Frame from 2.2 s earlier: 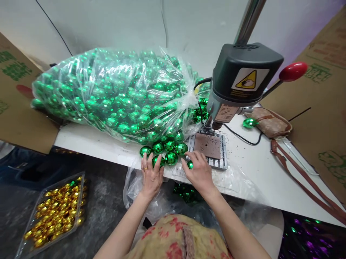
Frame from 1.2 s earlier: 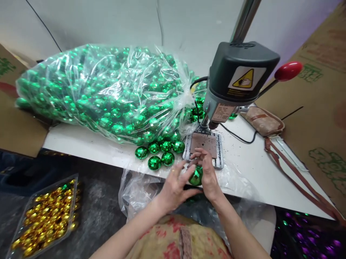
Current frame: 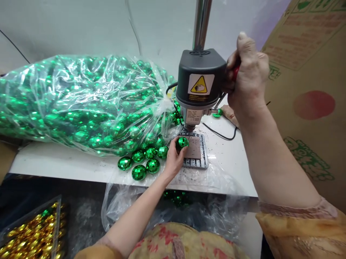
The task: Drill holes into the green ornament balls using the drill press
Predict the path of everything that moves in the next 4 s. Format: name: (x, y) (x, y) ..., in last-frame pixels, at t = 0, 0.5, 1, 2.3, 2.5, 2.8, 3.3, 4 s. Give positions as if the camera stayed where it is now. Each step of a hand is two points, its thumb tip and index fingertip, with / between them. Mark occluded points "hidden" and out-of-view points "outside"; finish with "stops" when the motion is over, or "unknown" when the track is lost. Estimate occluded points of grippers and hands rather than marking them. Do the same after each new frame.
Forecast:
drill press lever with red knob: (236, 72) (233, 74) (235, 74) (237, 121) (237, 124) (235, 131) (230, 138) (244, 101)
green ornament ball: (182, 144) (185, 142) (187, 144) (188, 143) (188, 144) (188, 144) (188, 145) (184, 202)
left hand: (186, 146)/(180, 137) (187, 144)/(182, 135) (192, 147)/(187, 137) (193, 147)/(188, 137) (193, 147)/(187, 137) (193, 147)/(188, 137) (193, 147)/(187, 137) (185, 216)/(193, 208)
right hand: (241, 35)/(229, 65) (241, 35)/(229, 67) (238, 34)/(230, 69) (229, 103)/(231, 129) (228, 108)/(230, 134) (223, 117)/(231, 138) (218, 128)/(229, 145) (235, 75)/(236, 108)

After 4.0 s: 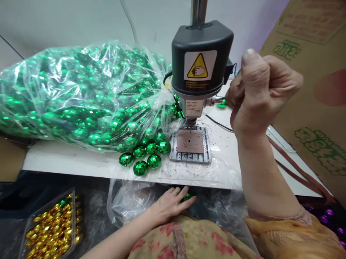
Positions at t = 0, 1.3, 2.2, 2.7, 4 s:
drill press lever with red knob: (255, 85) (260, 85) (249, 111) (242, 123) (254, 90)
green ornament ball: (164, 147) (184, 136) (189, 137) (190, 137) hidden
left hand: (187, 209)/(195, 202) (187, 136)/(181, 128) (193, 141)/(189, 130) (194, 141)/(189, 131) (184, 197)/(183, 187)
right hand: (246, 48)/(244, 95) (250, 45)/(246, 97) (243, 88)/(240, 122) (233, 107)/(238, 131) (250, 58)/(244, 101)

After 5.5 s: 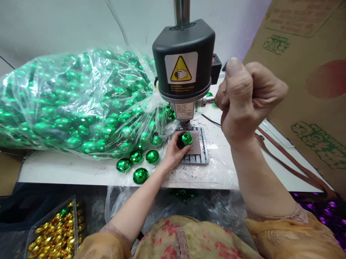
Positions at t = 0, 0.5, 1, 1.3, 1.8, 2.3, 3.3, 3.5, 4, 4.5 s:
drill press lever with red knob: (244, 90) (237, 119) (231, 128) (230, 129) (245, 84) (243, 86) (248, 82) (248, 82) (240, 112) (234, 124)
green ornament ball: (141, 176) (141, 176) (141, 176) (141, 176) (141, 176) (139, 178) (182, 138) stops
green ornament ball: (186, 139) (186, 139) (186, 140) (186, 140) (186, 158) hidden hidden hidden hidden hidden
left hand: (191, 145)/(185, 132) (191, 145)/(185, 132) (192, 145)/(185, 133) (191, 144)/(185, 132) (195, 162)/(187, 149) (149, 176)/(144, 167) (184, 140)/(180, 130) (189, 143)/(182, 132) stops
right hand: (232, 64)/(232, 108) (225, 99)/(224, 129) (220, 115)/(230, 136) (217, 121)/(229, 139) (226, 42)/(237, 92) (230, 54)/(234, 95) (232, 42)/(238, 96) (232, 43)/(241, 95) (226, 91)/(232, 124) (221, 109)/(230, 132)

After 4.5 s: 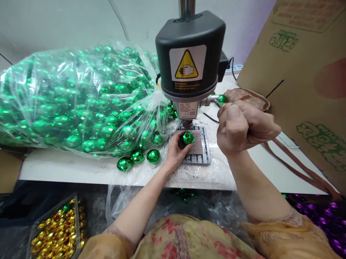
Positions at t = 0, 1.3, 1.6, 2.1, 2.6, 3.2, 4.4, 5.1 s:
drill press lever with red knob: (241, 125) (260, 80) (259, 81) (259, 78) (261, 76) (247, 117) (258, 84) (253, 91)
green ornament ball: (187, 138) (185, 202) hidden hidden hidden hidden hidden hidden
green ornament ball: (153, 156) (153, 156) (153, 157) (182, 139) (187, 137) (188, 138) (187, 162) hidden
left hand: (192, 143)/(186, 132) (193, 217)/(194, 203) (158, 160)/(153, 152) (182, 140)/(176, 131) (191, 142)/(184, 130) (192, 143)/(187, 131) (192, 164)/(185, 153) (131, 166)/(126, 157)
right hand: (229, 109)/(236, 133) (244, 45)/(248, 89) (246, 45)/(249, 90) (240, 44)/(248, 90) (245, 30)/(253, 89) (235, 94)/(231, 127) (240, 49)/(247, 95) (243, 59)/(242, 105)

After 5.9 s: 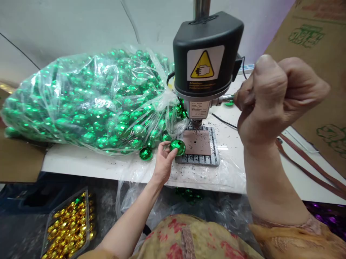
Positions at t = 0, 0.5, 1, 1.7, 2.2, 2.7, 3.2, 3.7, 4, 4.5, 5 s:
drill press lever with red knob: (277, 90) (276, 91) (275, 91) (261, 119) (253, 128) (275, 86) (278, 85) (277, 88) (276, 88) (279, 86) (281, 70)
green ornament ball: (177, 147) (193, 135) (197, 138) (196, 138) (196, 138) (193, 140) (188, 197) hidden hidden hidden hidden
green ornament ball: (146, 153) (146, 153) (146, 153) (146, 153) (146, 153) (146, 153) (146, 153) (162, 151) (185, 143) (194, 138) (195, 137)
left hand: (177, 148)/(169, 143) (196, 140)/(188, 129) (200, 142)/(195, 132) (200, 143)/(195, 132) (200, 143)/(195, 132) (198, 144)/(190, 135) (177, 186)/(173, 176) (163, 153)/(157, 144) (189, 147)/(180, 136) (197, 142)/(192, 131) (200, 143)/(192, 132)
right hand: (263, 59)/(264, 106) (258, 59)/(260, 105) (257, 58)/(257, 106) (251, 96)/(251, 129) (240, 113)/(249, 136) (254, 58)/(255, 104) (263, 52)/(262, 103) (260, 59)/(266, 103) (259, 54)/(260, 104) (263, 48)/(252, 103) (264, 26)/(263, 89)

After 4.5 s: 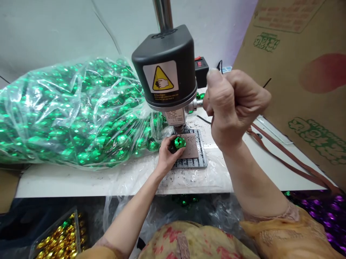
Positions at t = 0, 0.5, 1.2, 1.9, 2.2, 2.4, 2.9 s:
drill press lever with red knob: (230, 97) (231, 83) (234, 108) (230, 128) (229, 132) (227, 134) (235, 86)
right hand: (206, 65)/(215, 111) (200, 47)/(220, 99) (210, 81)/(219, 121) (209, 113)/(220, 138) (207, 120)/(222, 140) (207, 122)/(220, 141) (206, 58)/(216, 102)

